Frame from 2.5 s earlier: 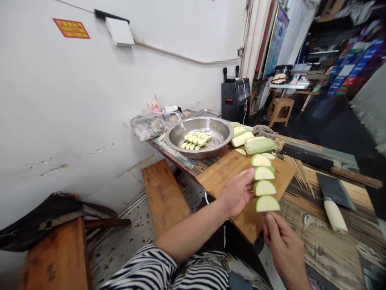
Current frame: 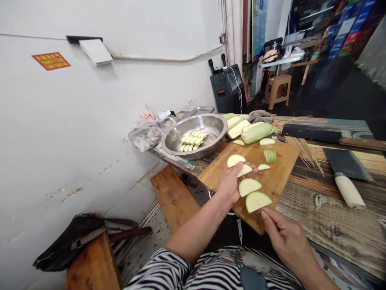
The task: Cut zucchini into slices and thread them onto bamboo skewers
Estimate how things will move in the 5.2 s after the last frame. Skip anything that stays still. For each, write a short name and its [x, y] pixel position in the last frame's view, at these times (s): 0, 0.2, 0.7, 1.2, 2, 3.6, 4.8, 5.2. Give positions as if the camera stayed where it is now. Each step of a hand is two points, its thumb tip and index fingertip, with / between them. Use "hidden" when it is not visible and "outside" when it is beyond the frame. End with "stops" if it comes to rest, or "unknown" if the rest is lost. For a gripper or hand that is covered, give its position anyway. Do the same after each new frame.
skewer of four zucchini slices: [247, 180] [248, 179] [245, 185] [245, 185] [259, 162] [199, 140] stops
left hand: [244, 162]/[248, 164] [244, 161]/[250, 166] [229, 158]/[234, 158] [232, 157]/[237, 160] [205, 166]/[213, 164] [212, 219]/[215, 210] [241, 177]/[244, 168] [276, 164]/[278, 146]
right hand: [262, 215]/[255, 215] [262, 214]/[255, 212] [262, 219]/[255, 219] [261, 219]/[255, 220] [279, 202]/[276, 192] [271, 129]/[275, 127] [312, 158]/[315, 153] [319, 167]/[327, 174]

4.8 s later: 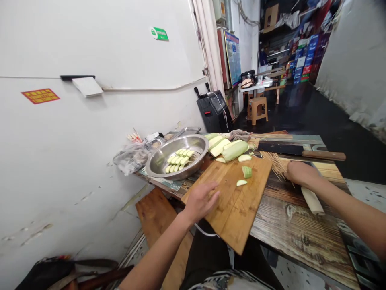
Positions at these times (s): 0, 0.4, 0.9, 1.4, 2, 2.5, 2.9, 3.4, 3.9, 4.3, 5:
bamboo skewer: hidden [282, 174] [277, 199] [271, 177] [234, 210] [232, 211] [232, 210] [231, 206] [228, 202] stops
half-moon zucchini slice: hidden hidden hidden [231, 163] [217, 185] [216, 184] [216, 185] [216, 181] [221, 182] [222, 182] [224, 183]
left hand: [217, 194]/[221, 185] [251, 178]/[250, 162] [245, 176]/[246, 166] [235, 168]/[234, 160] [213, 182]/[221, 180] [212, 181]/[221, 178] [213, 180]/[220, 179] [212, 175]/[220, 175] [217, 174]/[223, 176] [219, 177]/[224, 177] [220, 177]/[226, 178]
right hand: [282, 170]/[285, 166] [287, 178]/[294, 184] [289, 212]/[296, 219] [276, 186]/[276, 188] [252, 252]/[243, 228] [251, 251]/[241, 228] [252, 250]/[241, 228] [239, 233]/[237, 228] [235, 222]/[228, 217] [233, 217]/[229, 215] [233, 213]/[228, 218]

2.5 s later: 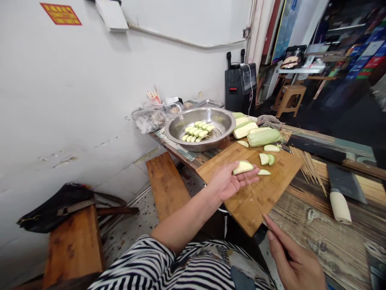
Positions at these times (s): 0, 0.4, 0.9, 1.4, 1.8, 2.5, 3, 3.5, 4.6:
bamboo skewer: [255, 198] [255, 198] [254, 193] [255, 189] [255, 189] [255, 188] [253, 187] [257, 173] [293, 187]
half-moon zucchini slice: [243, 168] [245, 168] [245, 164] [251, 166] [251, 167] [253, 169] [252, 170] [262, 185] [292, 200]
left hand: [240, 163]/[251, 163] [241, 162]/[251, 163] [243, 157]/[251, 159] [249, 158]/[256, 161] [249, 161]/[255, 162] [251, 161]/[258, 164] [250, 164]/[257, 165] [261, 173]/[266, 177] [273, 165]/[275, 157]
right hand: [269, 240]/[263, 218] [270, 241]/[264, 217] [261, 221]/[254, 214] [262, 211]/[250, 203] [259, 205]/[248, 200] [261, 201]/[251, 204] [254, 203]/[251, 198] [259, 195]/[250, 198] [292, 212]/[280, 208]

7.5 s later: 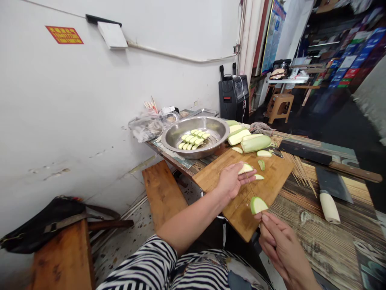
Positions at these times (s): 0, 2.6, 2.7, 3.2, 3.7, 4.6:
bamboo skewer: [253, 189] [294, 188] [295, 190] [303, 190] [278, 188] [249, 191]
half-moon zucchini slice: [259, 205] [297, 208] [299, 211] [306, 213] [284, 210] [260, 213]
half-moon zucchini slice: [245, 169] [295, 194] [295, 196] [303, 198] [279, 195] [253, 198]
half-moon zucchini slice: [264, 154] [264, 154] [264, 154] [261, 157] [259, 161] [239, 165]
left hand: [242, 163]/[248, 166] [264, 160]/[267, 159] [268, 156]/[272, 155] [270, 155]/[270, 157] [260, 165]/[263, 154] [235, 162]/[242, 162]
right hand: [262, 214]/[255, 219] [297, 221]/[286, 216] [299, 224]/[287, 219] [306, 224]/[293, 221] [284, 224]/[276, 221] [260, 227]/[256, 228]

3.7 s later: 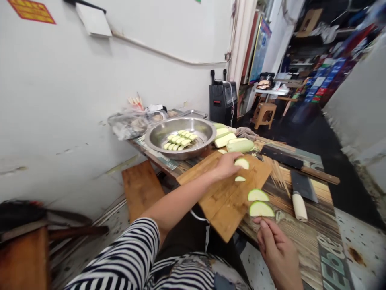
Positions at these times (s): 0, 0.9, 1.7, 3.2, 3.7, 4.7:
bamboo skewer: [257, 189] [231, 192] [233, 193] [235, 194] [234, 193] [232, 194]
half-moon zucchini slice: [261, 209] [240, 213] [242, 216] [244, 218] [242, 215] [240, 216]
half-moon zucchini slice: [258, 196] [234, 199] [237, 202] [238, 203] [236, 201] [234, 202]
half-moon zucchini slice: [242, 164] [223, 167] [225, 168] [227, 170] [227, 167] [226, 165]
left hand: [242, 167]/[245, 157] [220, 164]/[226, 164] [222, 164]/[228, 165] [224, 165]/[230, 167] [223, 161]/[228, 163] [221, 159]/[225, 161]
right hand: [260, 223]/[254, 221] [239, 227]/[235, 228] [242, 232]/[237, 231] [244, 233]/[239, 232] [241, 229]/[237, 230] [239, 231]/[235, 230]

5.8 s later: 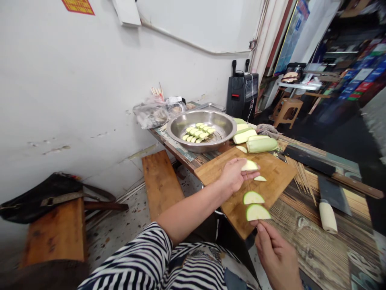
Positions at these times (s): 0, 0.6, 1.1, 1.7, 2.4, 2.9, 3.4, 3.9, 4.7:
half-moon zucchini slice: [249, 166] [252, 170] [251, 168] [253, 172] [254, 174] [253, 172] [252, 174] [253, 176] [255, 176]
left hand: [247, 160]/[248, 161] [249, 163]/[254, 164] [248, 161]/[251, 163] [249, 165]/[249, 166] [251, 167]/[250, 168] [245, 163]/[254, 166] [249, 164]/[250, 167] [250, 165]/[250, 167] [251, 169]/[258, 172]

